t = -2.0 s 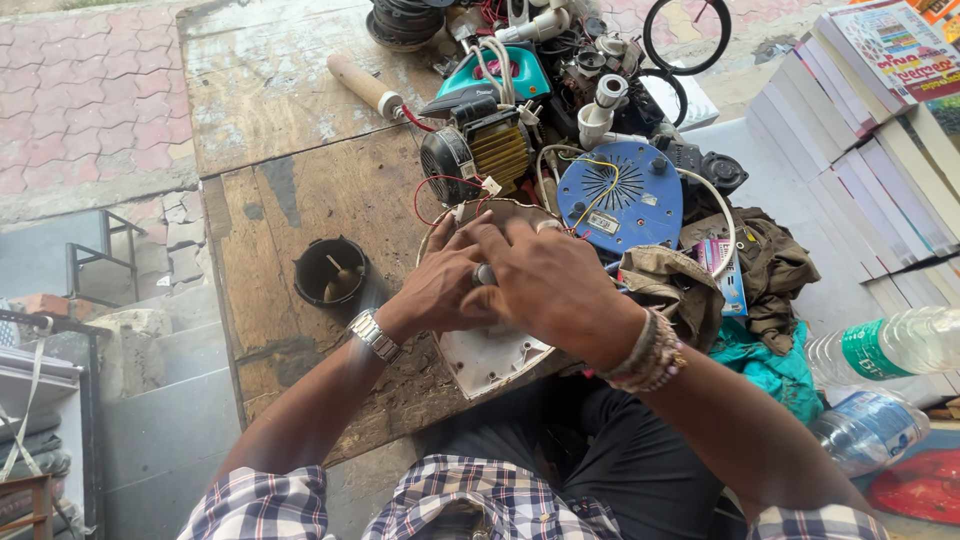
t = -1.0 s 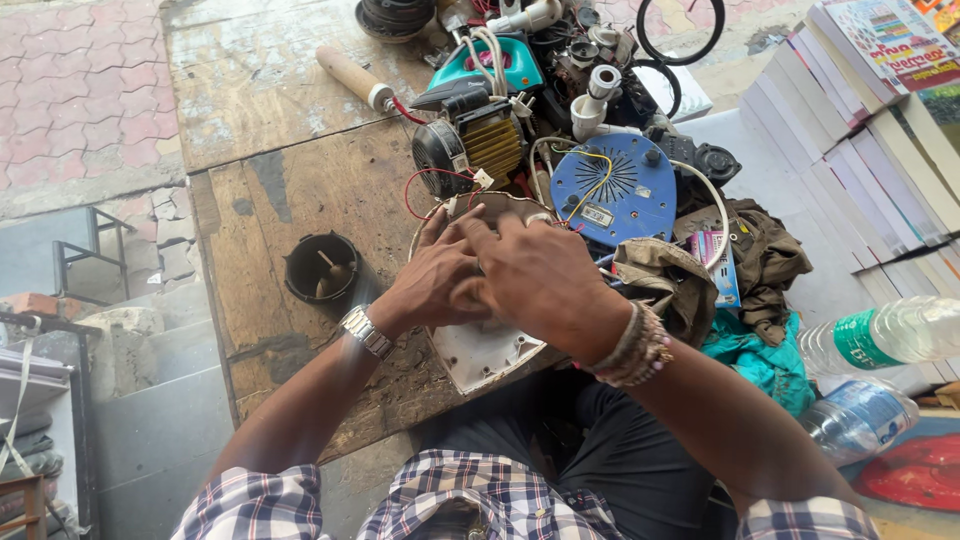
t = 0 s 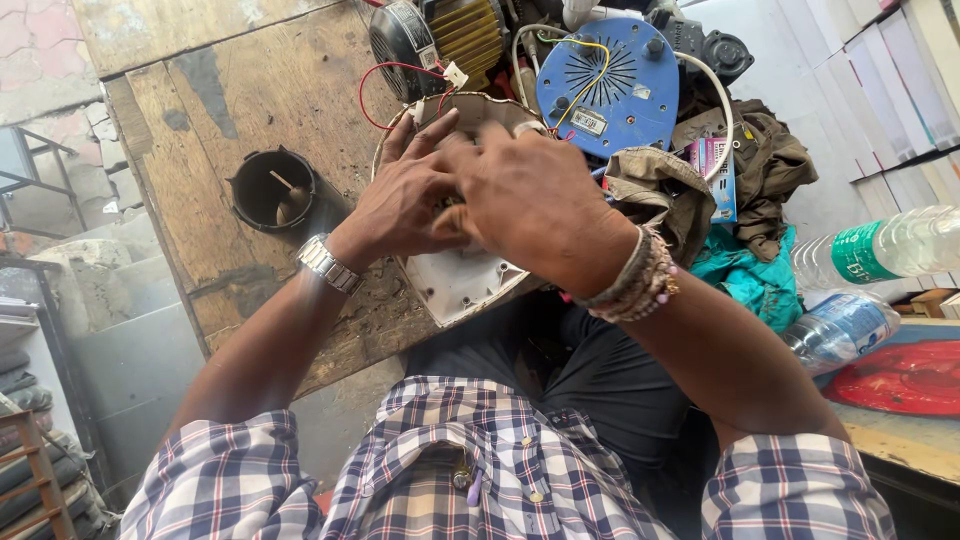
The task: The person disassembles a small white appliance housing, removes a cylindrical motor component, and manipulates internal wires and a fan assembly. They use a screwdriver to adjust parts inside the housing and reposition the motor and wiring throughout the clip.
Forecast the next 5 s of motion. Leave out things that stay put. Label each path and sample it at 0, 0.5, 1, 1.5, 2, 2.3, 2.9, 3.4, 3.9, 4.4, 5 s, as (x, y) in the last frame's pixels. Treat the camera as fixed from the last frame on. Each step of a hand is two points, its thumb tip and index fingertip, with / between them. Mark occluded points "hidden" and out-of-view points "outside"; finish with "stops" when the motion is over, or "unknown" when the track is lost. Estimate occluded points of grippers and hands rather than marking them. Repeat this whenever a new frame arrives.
black-handled screwdriver: hidden hidden (464, 173) (472, 91) (442, 126) (439, 126) (444, 118) hidden hidden hidden hidden
left hand: (479, 245)/(493, 186) (483, 239)/(485, 184) (426, 164)/(428, 113) (416, 154)/(399, 86) (425, 150)/(435, 119) (423, 150)/(433, 117) (423, 141)/(437, 112) (450, 156)/(443, 152) (464, 162)/(453, 127) (465, 155)/(451, 139) (463, 158)/(445, 127)
right hand: (450, 228)/(462, 175) (457, 214)/(461, 179) (447, 206)/(444, 141) (443, 107)/(441, 40) (433, 146)/(416, 92) (429, 145)/(415, 94) (415, 140)/(437, 80) (416, 162)/(408, 129) (415, 158)/(381, 159) (413, 162)/(400, 83) (425, 145)/(390, 113)

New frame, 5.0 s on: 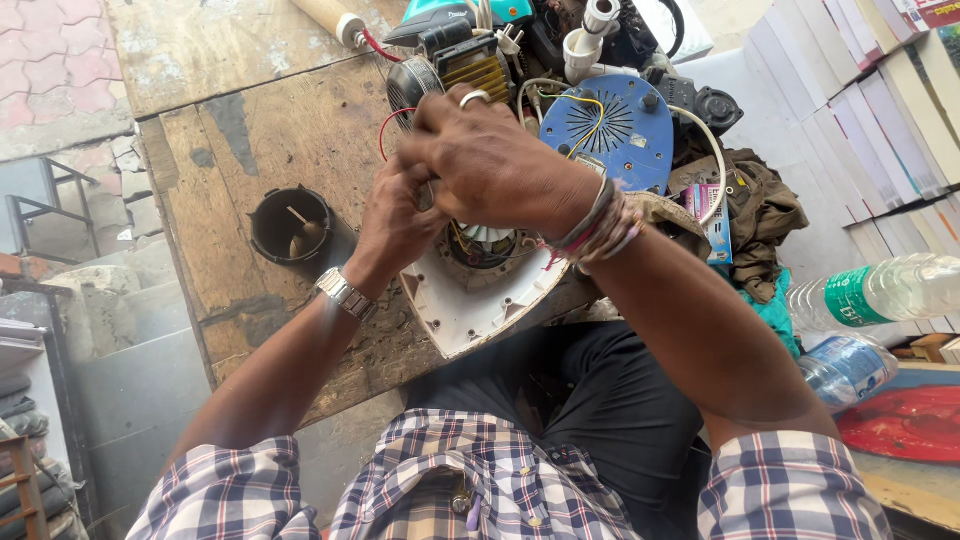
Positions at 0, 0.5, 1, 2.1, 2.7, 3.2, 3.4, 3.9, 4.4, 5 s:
left hand: (469, 202)/(453, 173) (470, 198)/(453, 176) (473, 201)/(459, 182) (474, 202)/(461, 168) (472, 198)/(452, 188) (474, 199)/(459, 183) (478, 198)/(452, 198) (471, 201)/(458, 165) (481, 207)/(463, 182) (470, 207)/(459, 180)
right hand: (433, 191)/(402, 162) (432, 189)/(438, 161) (424, 190)/(420, 152) (446, 185)/(452, 150) (433, 165)/(450, 132) (406, 207)/(380, 196) (447, 182)/(464, 160) (408, 215)/(387, 193) (443, 182)/(467, 150) (571, 155)/(592, 132)

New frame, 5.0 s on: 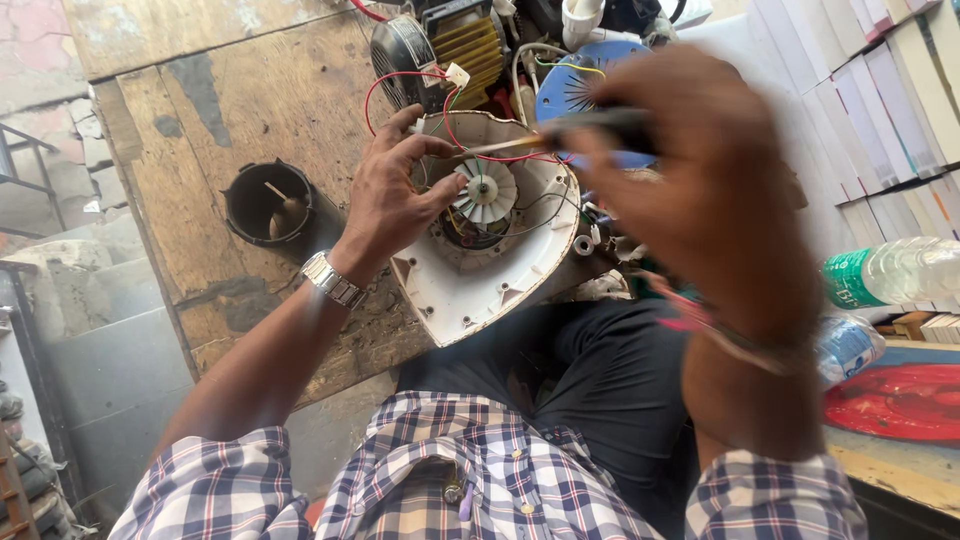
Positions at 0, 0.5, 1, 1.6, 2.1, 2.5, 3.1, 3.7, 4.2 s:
black-handled screwdriver: (578, 133) (574, 182) (576, 173) (574, 166) (569, 171) hidden hidden hidden (563, 151)
right hand: (580, 132)/(604, 106) (545, 188)/(564, 167) (538, 174)/(577, 168) (534, 164)/(578, 163) (534, 174)/(577, 167) (546, 189)/(575, 177) (513, 224)/(495, 147) (533, 194)/(538, 160) (552, 167)/(545, 115)

